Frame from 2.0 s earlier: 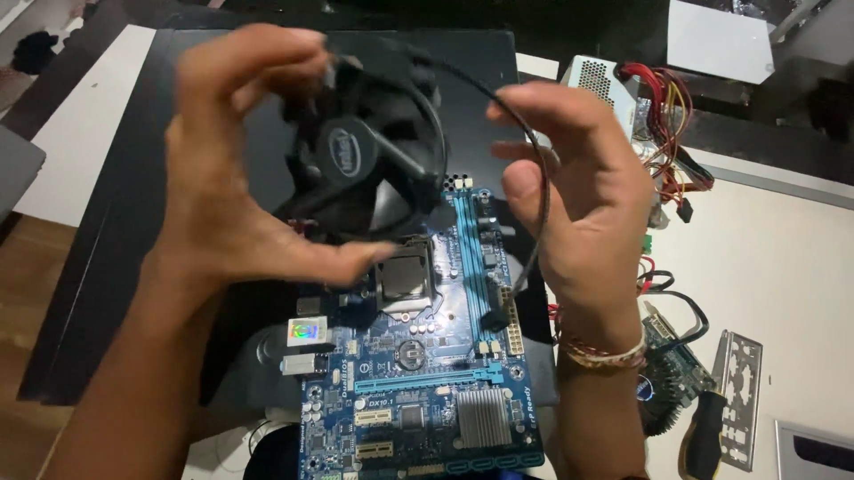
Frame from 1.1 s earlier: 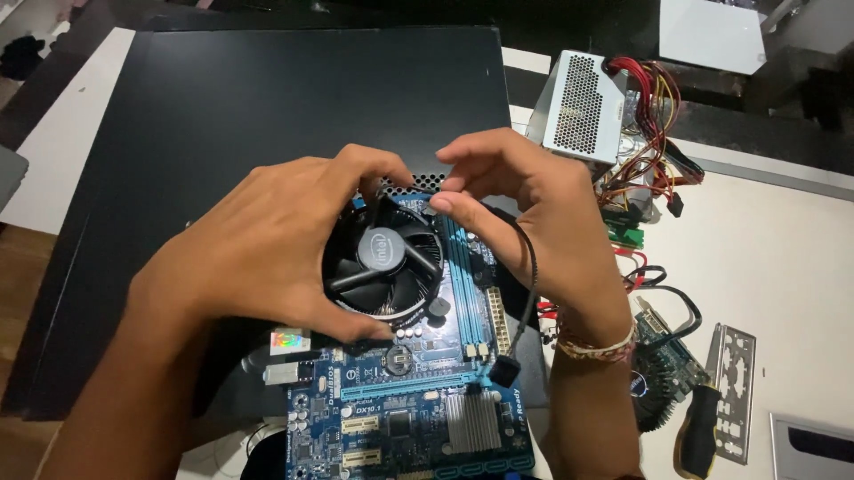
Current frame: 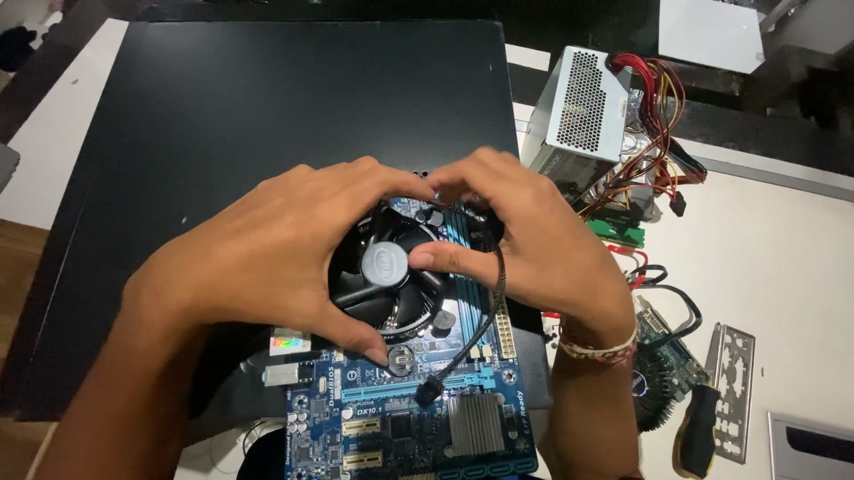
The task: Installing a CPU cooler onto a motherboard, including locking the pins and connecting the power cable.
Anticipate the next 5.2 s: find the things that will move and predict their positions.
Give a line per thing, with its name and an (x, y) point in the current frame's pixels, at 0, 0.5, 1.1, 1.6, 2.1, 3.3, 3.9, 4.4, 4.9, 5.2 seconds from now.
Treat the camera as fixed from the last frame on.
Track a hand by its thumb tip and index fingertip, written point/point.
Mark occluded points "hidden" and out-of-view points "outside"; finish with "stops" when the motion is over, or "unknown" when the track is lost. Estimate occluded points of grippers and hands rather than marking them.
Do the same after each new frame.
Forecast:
black Intel CPU cooler with cable: (386, 271) (388, 271) (388, 270) (391, 269) (391, 268) (399, 269) (398, 269) (397, 260) (407, 249) (428, 234)
blue motherboard: (403, 355) (403, 355) (404, 352) (401, 351) (400, 352) (392, 351) (397, 343) (400, 334) (409, 335) (428, 306)
left hand: (390, 364)/(429, 195) (393, 275)/(386, 171) (396, 283)/(385, 192) (402, 282)/(382, 166) (400, 283)/(379, 141) (276, 294)/(217, 192) (327, 409)/(337, 399) (325, 391)/(312, 386) unknown
right hand: (413, 261)/(420, 196) (429, 196)/(446, 190) (421, 205)/(452, 193) (428, 206)/(455, 193) (426, 206)/(458, 205) (435, 201)/(456, 198) (425, 207)/(453, 197) (433, 199)/(455, 186) (460, 174)/(470, 150) (473, 165)/(474, 140)

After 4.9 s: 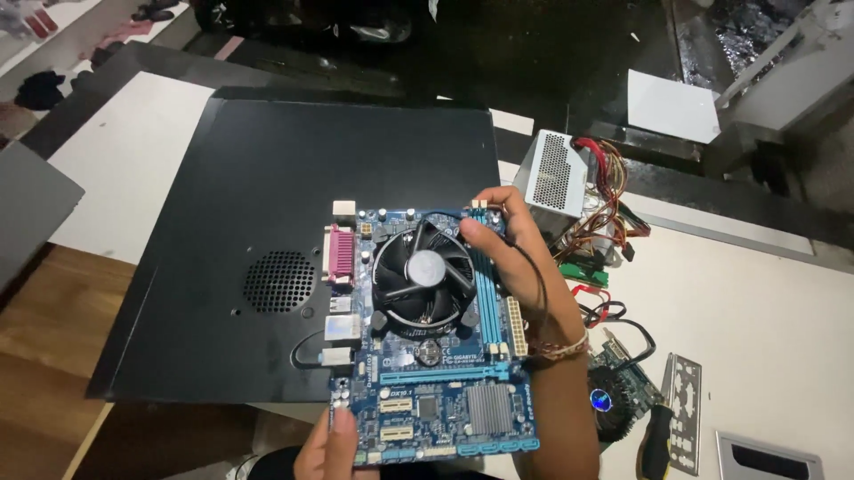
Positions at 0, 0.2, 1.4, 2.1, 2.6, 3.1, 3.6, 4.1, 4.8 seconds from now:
blue motherboard: (428, 336) (436, 322) (432, 318) (432, 326) (431, 324) (434, 324) (430, 325) (430, 328) (428, 334)
right hand: (466, 223)/(472, 206) (475, 216)/(475, 198) (469, 224)/(480, 199) (446, 229)/(450, 218) (460, 231)/(480, 215) (473, 248)/(478, 223) (471, 236)/(496, 218) (470, 243)/(468, 227) (475, 245)/(462, 235)

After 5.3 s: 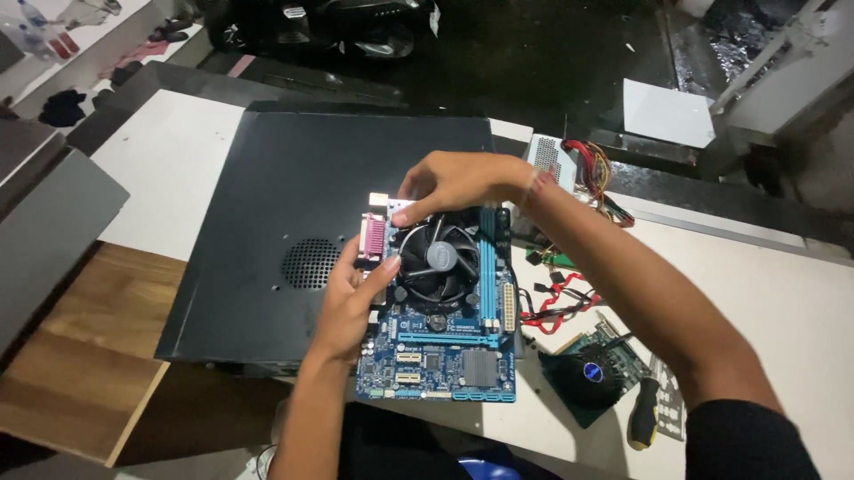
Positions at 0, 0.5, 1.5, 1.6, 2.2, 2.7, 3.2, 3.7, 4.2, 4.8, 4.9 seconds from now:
black Intel CPU cooler with cable: (439, 261) (436, 262) (435, 274) (435, 275) (430, 277) (424, 269) (429, 248) (437, 250) stops
blue motherboard: (436, 304) (437, 303) (436, 308) (436, 308) (434, 305) (434, 298) (433, 290) stops
left hand: (393, 258)/(386, 227) (390, 259)/(379, 227) (388, 263)/(381, 234) (389, 264)/(382, 233) (388, 264)/(381, 233) (389, 258)/(376, 227) (392, 281)/(378, 226) (417, 294)/(394, 228) (417, 300)/(387, 224) (412, 294)/(379, 221) (411, 293)/(379, 220)
right hand: (389, 217)/(401, 202) (383, 232)/(396, 213) (400, 232)/(402, 221) (398, 231)/(401, 220) (389, 220)/(399, 217) (393, 226)/(410, 185) (496, 287)/(498, 254) (471, 283)/(484, 243) (466, 294)/(516, 230) (469, 291)/(484, 285) (470, 292)/(483, 285)

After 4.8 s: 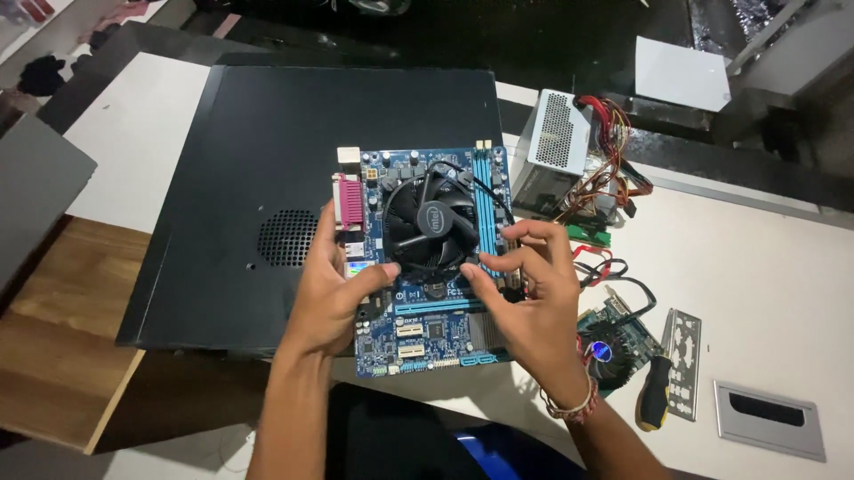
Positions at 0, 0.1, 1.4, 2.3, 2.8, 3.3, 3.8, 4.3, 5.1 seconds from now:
black Intel CPU cooler with cable: (432, 223) (432, 223) (429, 232) (425, 225) (421, 223) (422, 223) (419, 223) (419, 211) (425, 206)
left hand: (400, 275)/(362, 190) (399, 274)/(361, 190) (385, 270)/(351, 193) (394, 268)/(358, 192) (396, 266)/(355, 191) (381, 261)/(349, 191) (369, 256)/(342, 186) (371, 252)/(358, 186) (364, 242)/(364, 191)
right hand: (466, 271)/(483, 264) (467, 272)/(482, 263) (476, 259)/(495, 217) (462, 267)/(476, 252) (457, 262)/(478, 259) (459, 262)/(478, 261) (462, 265)/(475, 261) (377, 257)/(381, 255) (384, 251)/(384, 256)

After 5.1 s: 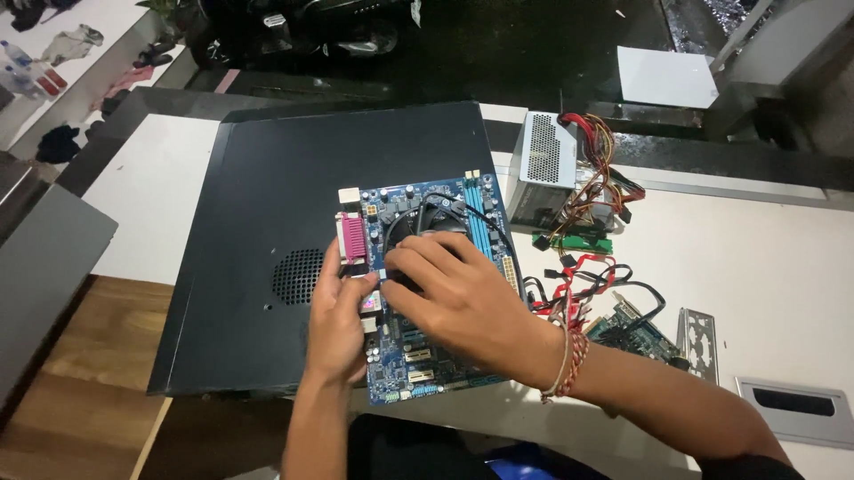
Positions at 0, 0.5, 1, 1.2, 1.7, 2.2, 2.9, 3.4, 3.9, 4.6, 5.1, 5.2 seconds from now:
black Intel CPU cooler with cable: (427, 232) (429, 231) (429, 240) (429, 239) (430, 250) stops
left hand: (373, 272)/(369, 224) (377, 273)/(372, 223) (376, 273)/(368, 221) (372, 274)/(365, 222) (377, 278)/(357, 221) (402, 269)/(371, 220) stops
right hand: (393, 279)/(393, 284) (403, 286)/(391, 289) (393, 290)/(402, 308) (389, 295)/(392, 303) (467, 258)/(502, 189) (468, 256)/(497, 193) (485, 224)/(485, 216) (476, 219)/(473, 204) (487, 226)/(468, 212) (496, 237)/(467, 222) (501, 259)/(486, 244) (517, 270)/(493, 257)

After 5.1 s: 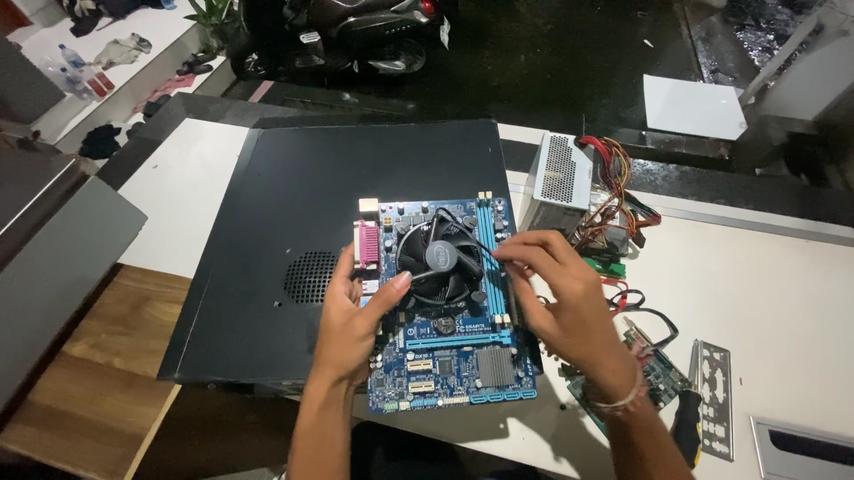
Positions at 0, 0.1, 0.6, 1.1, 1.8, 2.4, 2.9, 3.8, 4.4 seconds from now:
right hand: (507, 272)/(492, 255) (521, 284)/(498, 268) (539, 313)/(503, 294) (536, 309)/(519, 295) (470, 315)/(460, 300) (470, 309)/(455, 305) (461, 324)/(449, 314) (429, 317)/(422, 313) (430, 317)/(413, 310)

